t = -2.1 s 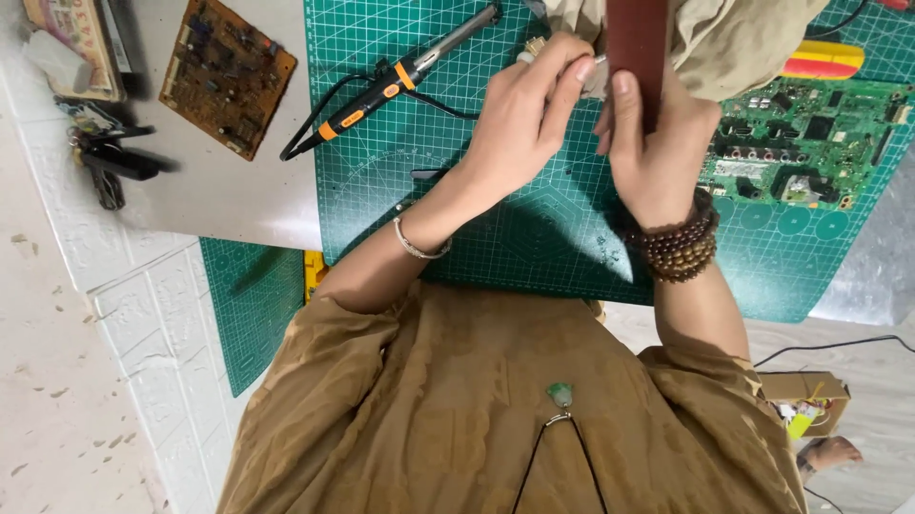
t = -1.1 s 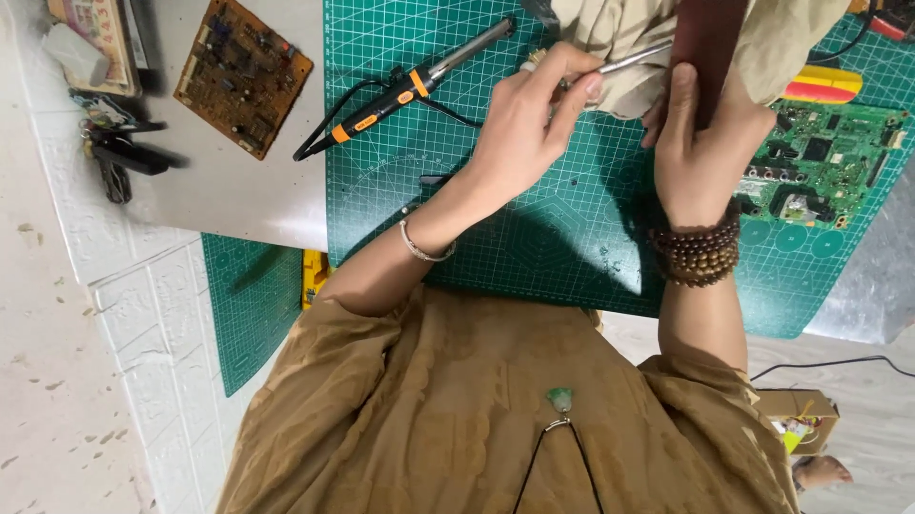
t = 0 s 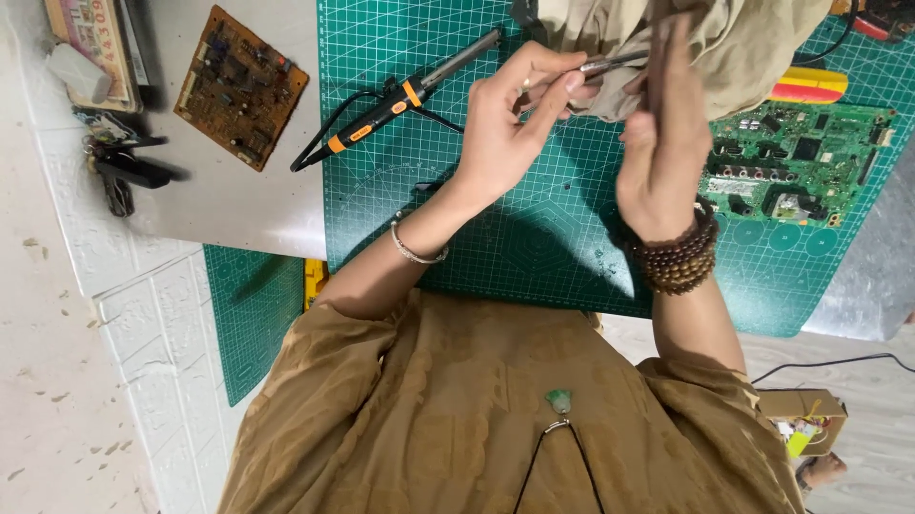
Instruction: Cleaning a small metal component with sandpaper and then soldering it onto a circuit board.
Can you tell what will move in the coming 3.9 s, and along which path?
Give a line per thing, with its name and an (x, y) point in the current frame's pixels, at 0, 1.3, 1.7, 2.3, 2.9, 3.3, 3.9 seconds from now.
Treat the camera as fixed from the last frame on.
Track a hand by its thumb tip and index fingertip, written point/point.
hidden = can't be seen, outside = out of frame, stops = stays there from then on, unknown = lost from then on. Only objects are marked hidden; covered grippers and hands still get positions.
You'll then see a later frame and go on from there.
dark red sandpaper strip: (659, 50) (584, 39) (602, 34) (674, 51) (632, 44) (669, 47) (632, 45)
thin silver metal rod: (600, 66) (578, 88) (587, 77) (598, 64) (592, 71) (603, 67) (597, 81)
left hand: (576, 84)/(583, 70) (572, 93)/(571, 93) (580, 95)/(581, 83) (578, 88)/(583, 83) (577, 91)/(585, 75) (582, 90)/(584, 88) (586, 97)/(591, 84)
right hand: (643, 121)/(683, 30) (605, 126)/(627, 55) (622, 118)/(647, 45) (658, 89)/(642, 101) (633, 100)/(624, 122) (658, 87)/(642, 103) (642, 98)/(630, 112)

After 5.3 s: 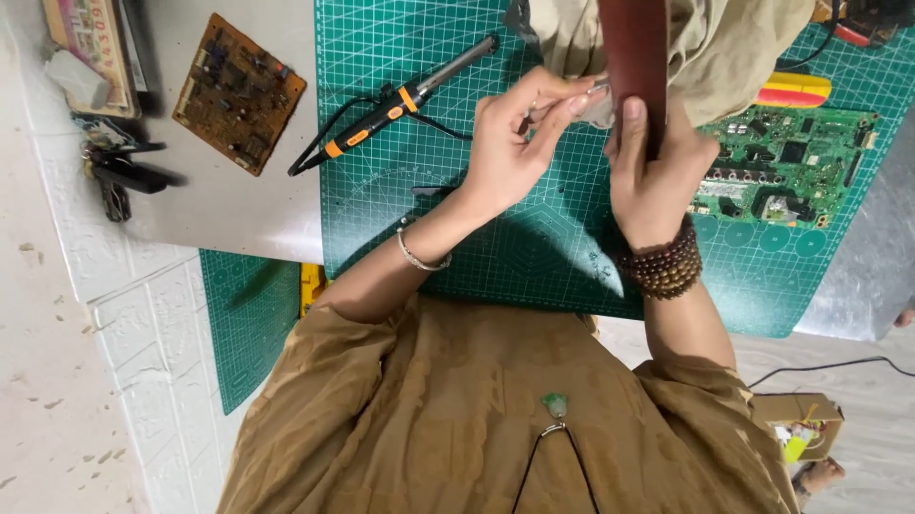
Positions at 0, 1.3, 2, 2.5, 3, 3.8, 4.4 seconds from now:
dark red sandpaper strip: (635, 51) (664, 50) (621, 52) (678, 45) (675, 48) (680, 42) (674, 24)
thin silver metal rod: (595, 89) (601, 87) (594, 92) (599, 75) (595, 69) (597, 76) (593, 65)
left hand: (581, 104)/(590, 90) (582, 106)/(591, 94) (584, 105)/(591, 91) (577, 98)/(585, 85) (576, 92)/(580, 76) (576, 96)/(578, 90) (572, 88)/(568, 89)
right hand: (643, 98)/(626, 104) (653, 92)/(644, 112) (629, 100)/(621, 117) (668, 84)/(653, 103) (657, 87)/(647, 101) (649, 92)/(637, 95) (642, 87)/(633, 94)

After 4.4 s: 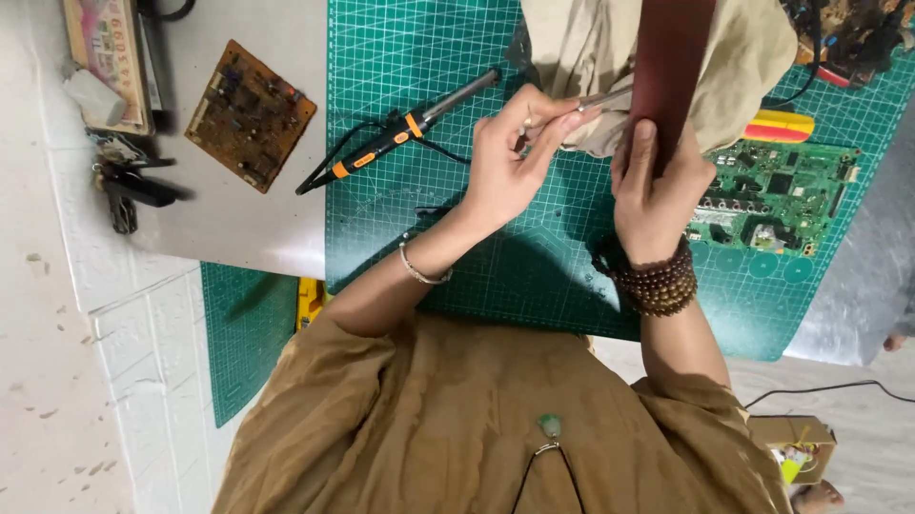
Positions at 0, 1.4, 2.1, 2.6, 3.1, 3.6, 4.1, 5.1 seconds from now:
dark red sandpaper strip: (669, 69) (624, 88) (637, 89) (619, 108) (618, 96) (622, 95) (628, 101) (622, 96)
thin silver metal rod: (593, 103) (595, 123) stops
left hand: (573, 123)/(570, 123) (587, 137)/(587, 130) (587, 138)/(584, 131) (589, 142)/(589, 133) stops
right hand: (639, 124)/(631, 129) (630, 137)/(617, 143) (633, 133)/(618, 142) (626, 142)/(615, 149) (621, 138)/(609, 149) (621, 138)/(611, 158) (627, 135)/(615, 150) (623, 137)/(615, 151)

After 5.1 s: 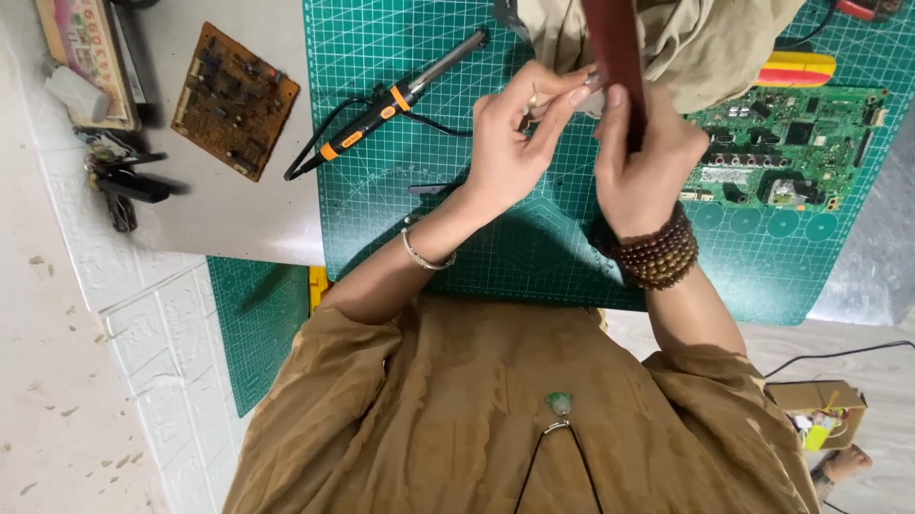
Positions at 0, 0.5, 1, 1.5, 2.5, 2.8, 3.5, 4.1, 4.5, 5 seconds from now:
dark red sandpaper strip: (615, 43) (609, 42) (624, 39) (633, 35) (696, 33) (698, 42) (648, 49) (548, 48) (527, 58) (550, 50)
thin silver metal rod: (590, 79) (590, 79) (596, 84) (599, 82) (604, 75) (584, 59) (570, 65) (619, 48) (610, 52) (621, 53)
left hand: (579, 97)/(579, 93) (581, 99)/(580, 93) (587, 105)/(588, 94) (588, 107)/(587, 97) (579, 97)/(575, 94) (558, 81)/(560, 76) (544, 65)/(545, 72) (561, 89)/(577, 63) (561, 98)/(559, 119) (556, 93)/(571, 67)
right hand: (618, 88)/(611, 106) (615, 89)/(609, 88) (621, 84)/(614, 92) (624, 81)/(614, 92) (684, 60)/(674, 86) (675, 76)/(663, 77) (635, 91)/(631, 109) (600, 103)/(628, 48) (593, 111)/(630, 42) (638, 116)/(638, 50)

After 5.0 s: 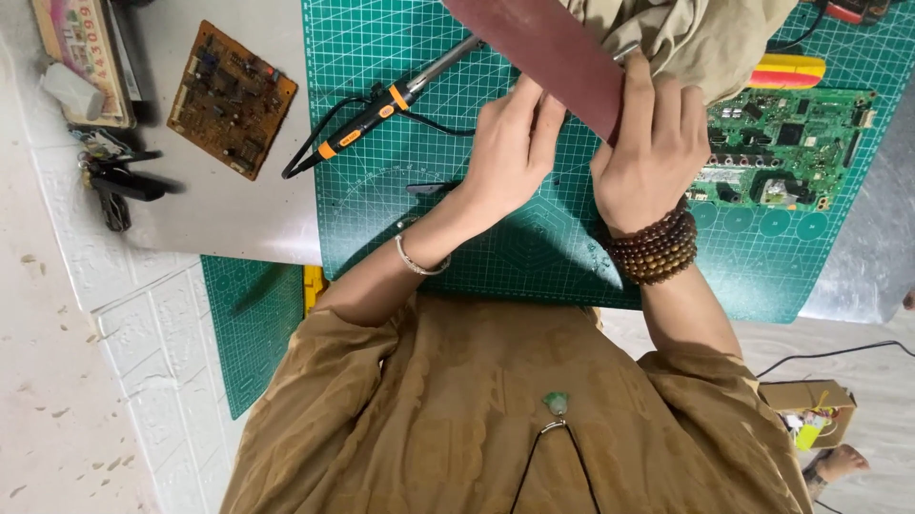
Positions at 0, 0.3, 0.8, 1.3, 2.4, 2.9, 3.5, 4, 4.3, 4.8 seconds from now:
dark red sandpaper strip: (550, 51) (553, 50) (560, 47) (563, 46) (575, 32) (568, 30) (626, 26) (683, 40) (678, 44) (637, 39)
thin silver metal rod: (620, 54) (605, 77) (584, 108) hidden (583, 92) (581, 91) (594, 93) (588, 68) (585, 65) (586, 78)
left hand: (557, 94)/(571, 68) (562, 100)/(569, 101) (569, 108)/(577, 60) (568, 111)/(573, 108) (574, 110)/(578, 107) (574, 108)/(582, 89) (578, 110)/(578, 118) (559, 90)/(562, 107) (559, 88)/(561, 102) (569, 98)/(570, 109)
right hand: (637, 116)/(637, 52) (633, 107)/(633, 56) (637, 106)/(630, 71) (637, 94)/(634, 70) (641, 89)/(633, 64) (637, 90)/(630, 61) (658, 79)/(653, 46) (666, 71)/(635, 76) (659, 76)/(625, 106) (645, 80)/(639, 101)

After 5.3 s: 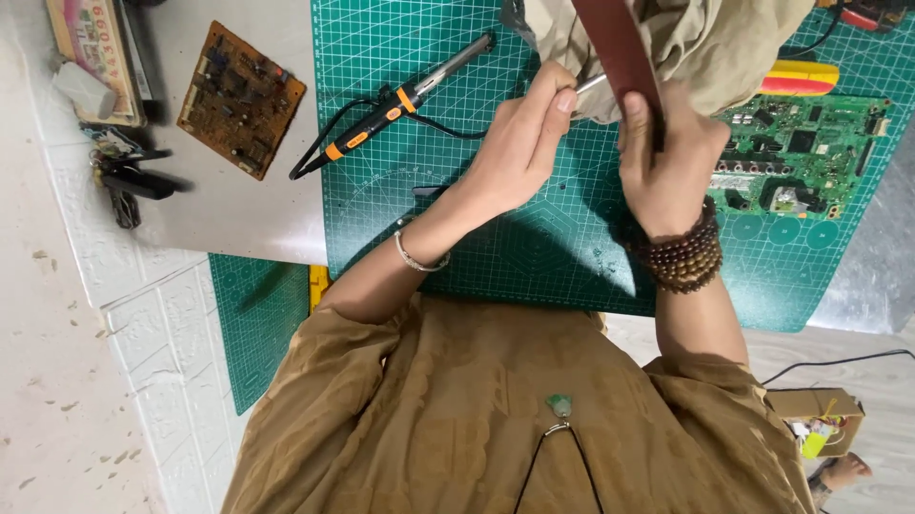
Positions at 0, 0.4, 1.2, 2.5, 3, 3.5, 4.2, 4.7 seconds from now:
dark red sandpaper strip: (620, 46) (643, 42) (628, 46) (623, 48) (643, 49) (653, 43) (584, 45) (686, 31)
right hand: (637, 93)/(636, 98) (641, 83)/(634, 106) (633, 87)/(626, 98) (635, 96)/(628, 104) (643, 92)/(635, 96) (641, 86)/(631, 88) (615, 102)/(610, 115) (685, 66)/(678, 87)

